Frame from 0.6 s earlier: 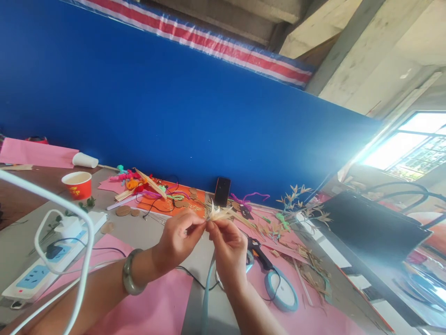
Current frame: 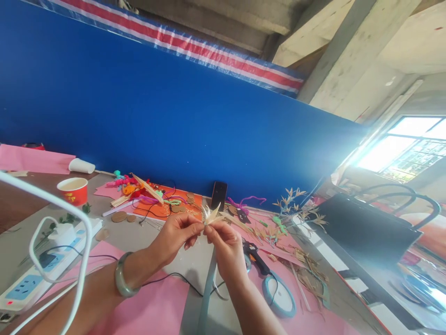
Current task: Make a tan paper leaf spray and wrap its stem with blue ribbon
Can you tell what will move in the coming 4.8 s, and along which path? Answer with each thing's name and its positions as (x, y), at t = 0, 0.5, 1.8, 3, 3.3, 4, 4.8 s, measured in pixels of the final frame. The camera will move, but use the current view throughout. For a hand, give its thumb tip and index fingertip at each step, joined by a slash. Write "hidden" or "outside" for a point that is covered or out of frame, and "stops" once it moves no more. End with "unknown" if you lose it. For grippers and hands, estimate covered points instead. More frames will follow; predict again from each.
tan paper leaf spray: (209, 217) (210, 219) (215, 232) (215, 235) (217, 239) (213, 212) (214, 214)
light blue ribbon: (209, 284) (209, 287) (216, 294) (215, 297) (219, 300) (239, 321) (235, 290)
left hand: (206, 223)/(200, 232) (203, 227)/(199, 234) (209, 237)/(201, 246) (208, 243)/(211, 237) (213, 247)/(217, 251) (213, 222)/(209, 218) (220, 217)/(214, 221)
right hand: (206, 226)/(205, 230) (206, 230)/(205, 235) (210, 239)/(213, 249) (216, 240)/(214, 250) (214, 243)/(216, 253) (211, 223)/(214, 227) (212, 219)/(217, 225)

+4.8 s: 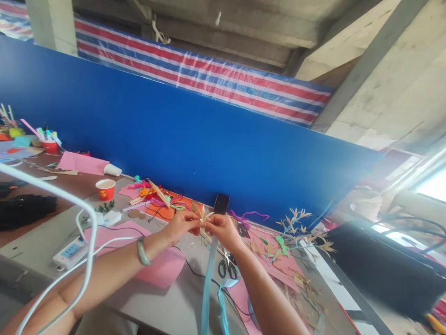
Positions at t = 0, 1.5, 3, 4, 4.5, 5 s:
tan paper leaf spray: (203, 219) (200, 220) (193, 206) (195, 202) stops
light blue ribbon: (208, 279) (207, 263) (201, 240) (199, 235) (192, 239) (185, 238)
left hand: (206, 221)/(203, 225) (167, 261)/(163, 255) (193, 207)/(195, 214) (191, 206)/(189, 216) (187, 204)/(186, 210) (183, 209)/(185, 204)
right hand: (200, 222)/(205, 228) (198, 226)/(204, 233) (194, 210)/(195, 216) (191, 205)/(193, 215) (191, 203)/(190, 211) (188, 203)/(186, 207)

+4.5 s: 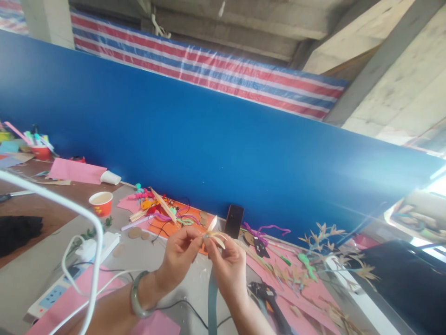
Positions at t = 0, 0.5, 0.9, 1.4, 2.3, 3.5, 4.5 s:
tan paper leaf spray: (212, 234) (208, 231) (208, 233) (210, 234) (203, 229) (202, 237) (206, 242)
light blue ribbon: (213, 298) (202, 295) (209, 295) (216, 295) (213, 302) (216, 305) (217, 316)
left hand: (201, 236)/(200, 244) (196, 243)/(200, 240) (203, 241)/(205, 237) (207, 240)/(209, 250) (205, 237)/(198, 244) (206, 247)/(198, 254) (208, 262)/(201, 261)
right hand: (207, 236)/(206, 248) (204, 237)/(200, 240) (205, 238)/(204, 249) (204, 238)/(207, 250) (202, 240)/(204, 251) (201, 247)/(205, 259) (203, 258)/(207, 266)

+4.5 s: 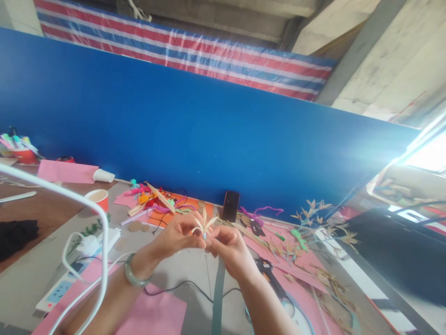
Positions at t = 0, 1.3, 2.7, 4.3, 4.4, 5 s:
tan paper leaf spray: (204, 225) (204, 219) (198, 211) (167, 196) (169, 195) (206, 221)
light blue ribbon: (219, 287) (216, 283) (213, 235) hidden (210, 248) (212, 274)
left hand: (207, 242)/(201, 242) (206, 224)/(201, 232) (195, 217)/(196, 220) (172, 206)/(172, 203) (175, 205)/(175, 203) (203, 228)/(205, 234)
right hand: (202, 239)/(207, 246) (204, 229)/(204, 238) (217, 234)/(218, 243) unknown

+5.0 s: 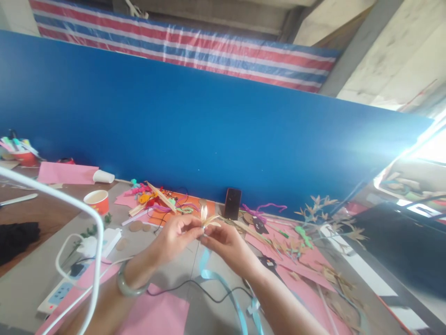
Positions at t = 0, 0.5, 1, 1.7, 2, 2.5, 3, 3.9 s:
tan paper leaf spray: (206, 220) (206, 221) (206, 217) (200, 213) (205, 213) (205, 214) (204, 214) (204, 218)
light blue ribbon: (213, 275) (226, 281) (225, 284) (218, 283) (216, 284) (218, 282) (220, 285) (229, 291)
left hand: (204, 228)/(206, 234) (205, 229)/(210, 230) (204, 223)/(207, 225) (204, 222)/(198, 225) (208, 229)/(203, 229) (207, 225)/(207, 234) (202, 221)/(199, 231) (208, 234)/(199, 235)
right hand: (199, 238)/(204, 237) (202, 235)/(207, 240) (202, 227)/(203, 231) (201, 225)/(203, 231) (202, 227)/(205, 230) (202, 227)/(209, 231) (202, 227)/(206, 230) (209, 234)/(212, 240)

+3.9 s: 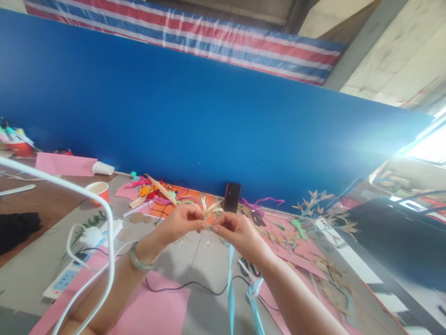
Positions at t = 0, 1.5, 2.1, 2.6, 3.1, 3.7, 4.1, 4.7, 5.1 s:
tan paper leaf spray: (206, 209) (197, 198) (200, 202) (202, 205) (204, 204) (206, 206) (203, 205) (207, 206) (207, 204)
light blue ribbon: (231, 277) (217, 245) (215, 267) (225, 269) (219, 269) (220, 271) stops
left hand: (211, 225)/(202, 225) (205, 210)/(198, 217) (207, 215)/(198, 221) (210, 221)/(198, 222) (210, 219)/(203, 219) (210, 217)/(201, 222) (211, 217)/(201, 222) (206, 221)/(207, 224) (208, 216)/(201, 222)
right hand: (212, 225)/(214, 230) (206, 226)/(201, 229) (206, 221)/(212, 217) (203, 225)/(204, 229) (203, 223)/(206, 229) (204, 223)/(209, 230) (204, 223)/(207, 229) (205, 225)/(211, 230) (203, 225)/(208, 227)

